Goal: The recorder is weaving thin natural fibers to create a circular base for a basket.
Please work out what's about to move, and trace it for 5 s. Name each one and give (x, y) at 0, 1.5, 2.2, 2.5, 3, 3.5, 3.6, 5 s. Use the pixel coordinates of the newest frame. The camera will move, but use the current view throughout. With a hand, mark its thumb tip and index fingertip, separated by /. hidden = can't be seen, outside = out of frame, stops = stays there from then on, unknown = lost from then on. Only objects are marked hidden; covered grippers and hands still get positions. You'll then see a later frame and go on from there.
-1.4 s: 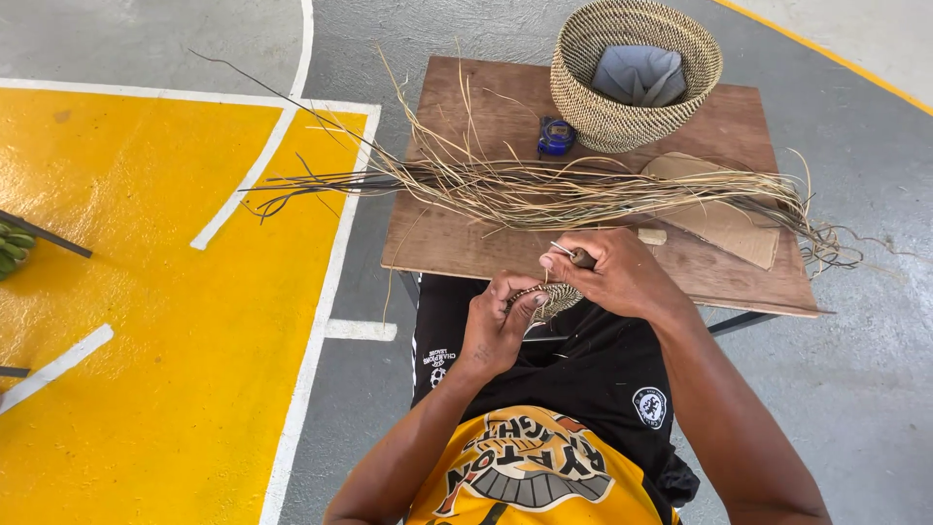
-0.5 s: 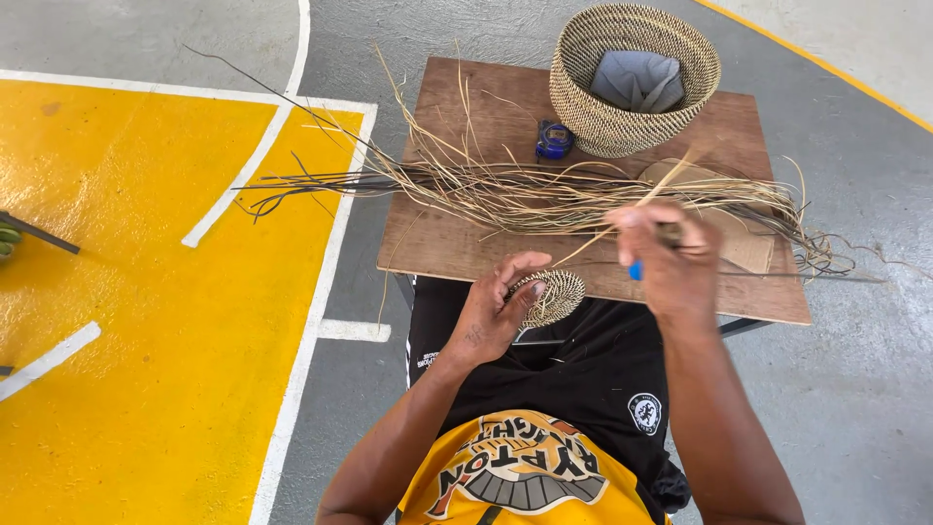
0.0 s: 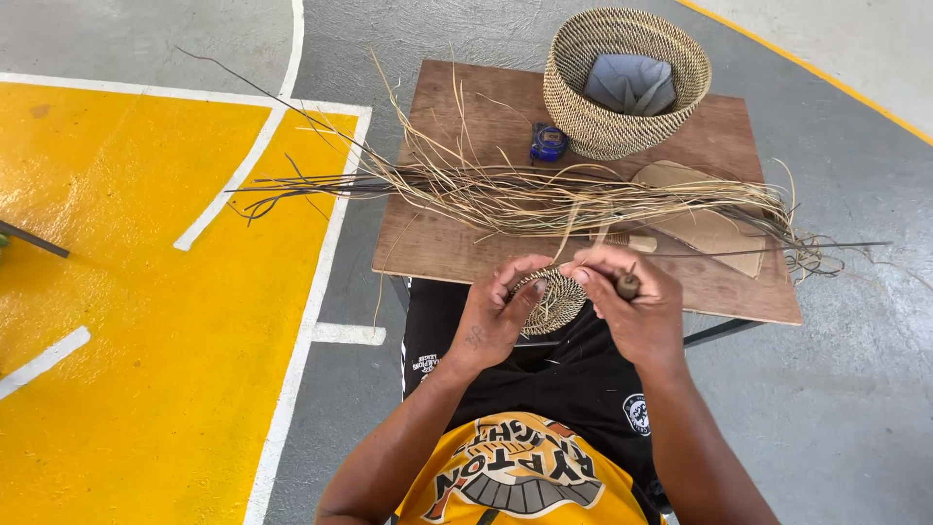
small round woven basket base: (548, 300) (547, 303) (537, 294) (539, 283) (547, 266) (547, 249) (543, 257) (535, 269)
awl with blue and wooden handle: (625, 287) (590, 294) (583, 301) (584, 289) (589, 265) (605, 249) (594, 263) (621, 295)
pale weaving fiber strand: (583, 211) (586, 228) (572, 251) (570, 242) (578, 220) (574, 302) (567, 322) (563, 324)
left hand: (543, 284)/(553, 264) (548, 290)/(553, 265) (542, 291)/(545, 260) (543, 280)/(547, 251) (547, 261)/(550, 234) (540, 264)/(547, 250) (545, 272)/(548, 256) (535, 294)/(539, 281)
right hand: (580, 271)/(591, 241) (560, 284)/(563, 273) (557, 279)/(561, 269) (557, 270)/(563, 261) (569, 251)/(574, 243) (577, 244)/(570, 228) (568, 265)/(561, 248) (593, 262)/(584, 255)

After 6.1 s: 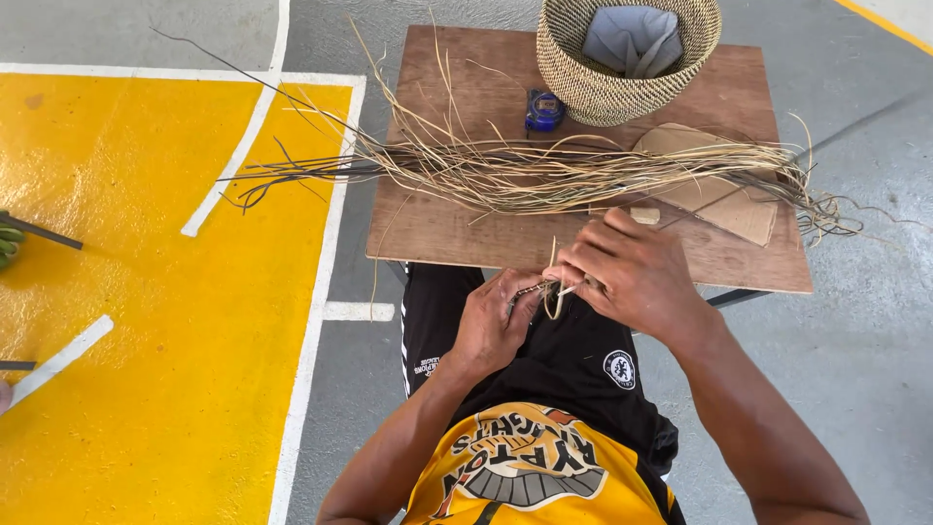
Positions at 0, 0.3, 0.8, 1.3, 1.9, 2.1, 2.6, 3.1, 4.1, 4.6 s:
small round woven basket base: (536, 290) (540, 300) (545, 294) (558, 289) (556, 290) (556, 283) (534, 279) (535, 269) (550, 288) (552, 289)
awl with blue and wooden handle: (590, 281) (596, 281) (595, 298) (614, 259) (632, 211) (650, 193) (682, 264) (702, 306) (615, 304) (615, 304)
pale weaving fiber strand: (554, 284) (564, 282) (559, 282) (568, 275) (583, 242) (598, 221) (600, 257) (605, 271) (580, 240) (584, 244)
left hand: (541, 297)/(541, 279) (549, 303)/(551, 289) (549, 296)/(553, 278) (552, 293)/(555, 284) (554, 295)/(551, 290) (550, 290)/(544, 282) (547, 277)/(551, 255) (535, 272)/(536, 255) (557, 294)/(552, 267) (560, 300)/(557, 272)
right hand: (558, 278)/(567, 260) (554, 260)/(584, 277) (552, 288)/(583, 291) (571, 258)/(585, 259) (590, 216)/(594, 220) (623, 172)/(647, 192) (635, 284)/(625, 271) (662, 289)/(641, 296) (566, 291)/(571, 283) (568, 292)/(571, 283)

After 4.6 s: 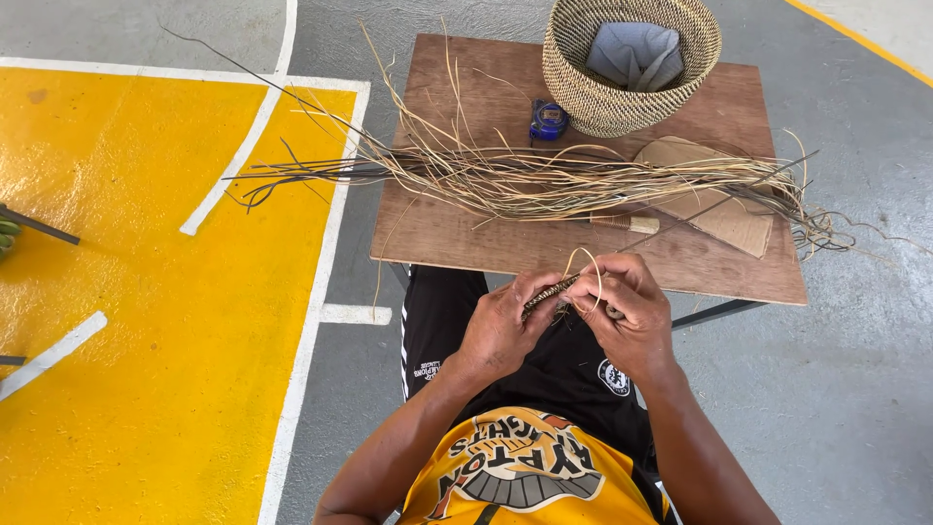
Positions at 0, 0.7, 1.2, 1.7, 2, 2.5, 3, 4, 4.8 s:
small round woven basket base: (551, 295) (553, 304) (551, 305) (535, 272) (540, 282) stops
awl with blue and wooden handle: (614, 311) (602, 319) (601, 319) (593, 284) (578, 291) (602, 281) (609, 288) (625, 203) (617, 196)
pale weaving fiber strand: (585, 251) (585, 253) (581, 254) (566, 334) (557, 343) (546, 283) (546, 285) (569, 227) (576, 222)
left hand: (559, 305)/(556, 277) (565, 313)/(562, 280) (559, 311)/(557, 275) (542, 294)/(539, 279) (548, 302)/(545, 283) (535, 290)/(529, 277) (541, 293)/(540, 279) (546, 291)/(551, 272) (546, 289)/(549, 272)
right hand: (568, 298)/(570, 289) (567, 304)/(578, 295) (564, 307)/(567, 295) (564, 292)/(555, 274) (562, 292)/(570, 284) (582, 289)/(579, 267) (565, 288)/(578, 271) (590, 185)/(597, 185) (600, 166)/(620, 190)

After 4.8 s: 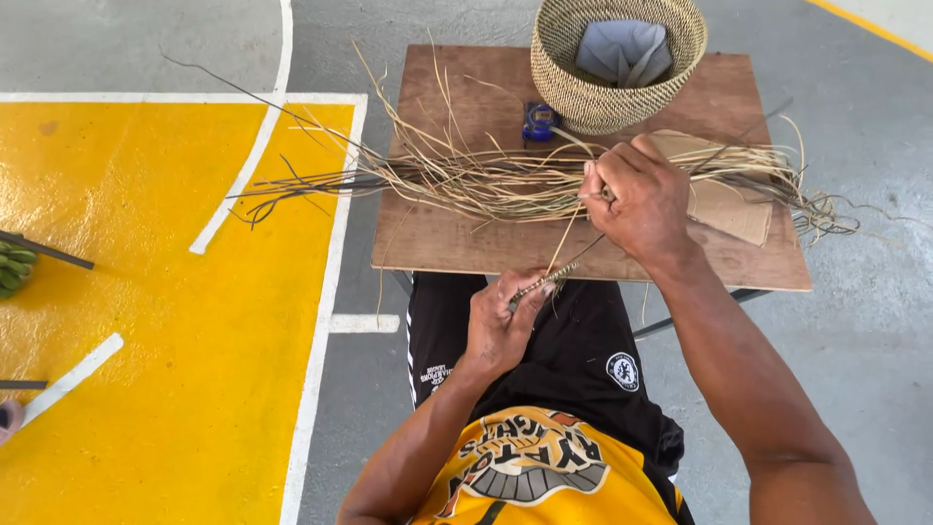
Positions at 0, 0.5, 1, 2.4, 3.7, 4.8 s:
awl with blue and wooden handle: (608, 195) (640, 297) (619, 289) (579, 284) (618, 247) (609, 265)
pale weaving fiber strand: (570, 223) (574, 219) (587, 218) (562, 228) (544, 246) (559, 261)
left hand: (544, 291)/(546, 274) (543, 280)/(539, 258) (557, 292)/(553, 266) (541, 277)/(537, 247) (536, 275)/(536, 265) (549, 301)/(545, 292)
right hand: (589, 167)/(611, 190) (594, 301)/(598, 280) (573, 274)/(578, 258) (550, 271)/(554, 262) (572, 235)/(575, 213) (569, 255)/(569, 234)

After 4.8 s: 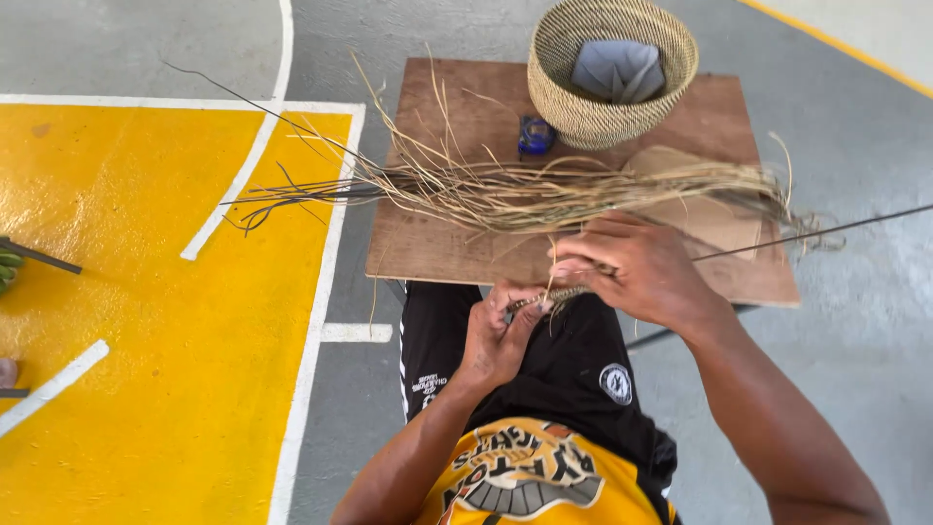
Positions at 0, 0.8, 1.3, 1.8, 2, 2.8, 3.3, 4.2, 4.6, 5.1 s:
small round woven basket base: (547, 299) (537, 294) (540, 300) (536, 297) (537, 297) (534, 296) (529, 287) (532, 287) (540, 298) (540, 283)
awl with blue and wooden handle: (602, 268) (679, 257) (605, 279) (593, 289) (588, 292) (583, 275) (640, 245) (593, 272) (584, 262) (632, 181)
pale weaving fiber strand: (553, 265) (590, 259) (561, 218) (566, 226) (566, 227) (564, 326) (546, 246) (543, 266) (547, 277) (578, 218)
left hand: (543, 305)/(539, 296) (536, 290)/(534, 273) (540, 285)/(538, 266) (539, 288)/(536, 266) (537, 289)/(535, 266) (541, 300)/(546, 278) (528, 287)/(527, 268) (533, 291)/(530, 278) (538, 301)/(542, 288) (538, 292)/(538, 275)
right hand: (562, 259)/(562, 238) (629, 252)/(625, 233) (556, 275)/(557, 261) (551, 279)/(552, 267) (549, 281)/(550, 267) (562, 285)/(555, 272) (595, 231)/(598, 220) (556, 249)/(571, 249) (539, 259)/(560, 264) (606, 150)/(632, 185)

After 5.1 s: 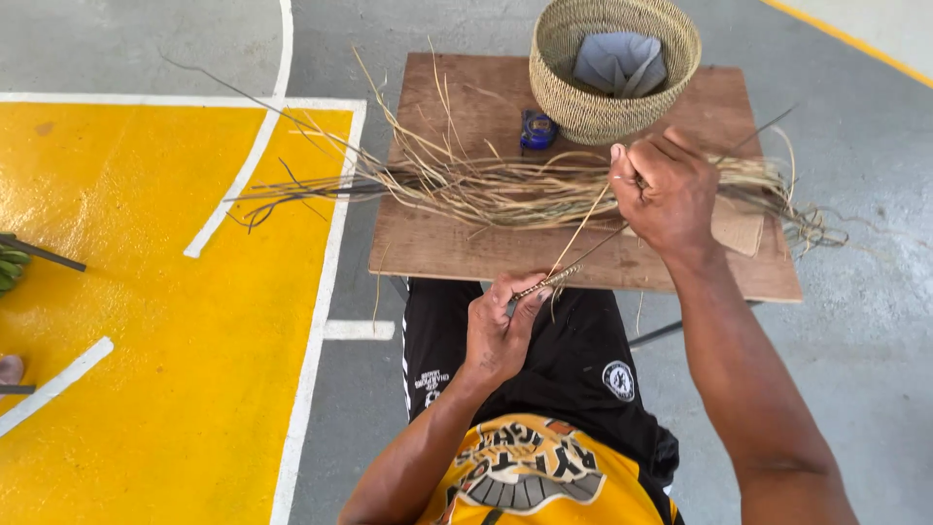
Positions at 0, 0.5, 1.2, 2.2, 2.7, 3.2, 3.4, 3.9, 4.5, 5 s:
small round woven basket base: (545, 284) (540, 297) (540, 300) (541, 309) (538, 296) (537, 299) (538, 296) (522, 269) (522, 270) (533, 277)
awl with blue and wooden handle: (640, 184) (624, 301) (602, 295) (575, 306) (622, 278) (575, 275) (636, 210) (604, 283) (586, 290) (598, 287)
pale weaving fiber strand: (585, 220) (565, 228) (571, 232) (556, 257) (554, 307) (555, 327) (557, 256) (534, 252) (540, 238) (546, 247)
left hand: (542, 293)/(542, 277) (540, 288)/(537, 270) (545, 290)/(541, 270) (544, 299)/(539, 272) (541, 303)/(541, 278) (545, 313)/(547, 291) (538, 303)/(537, 280) (525, 280)/(519, 270) (532, 271)/(517, 264) (532, 286)/(528, 265)
right hand: (614, 152)/(639, 187) (576, 291)/(582, 266) (558, 283)/(562, 271) (547, 294)/(552, 283) (577, 281)/(573, 272) (570, 287)/(566, 284) (596, 206)/(597, 194) (582, 249)/(570, 241) (582, 250)/(574, 257) (595, 246)/(590, 249)

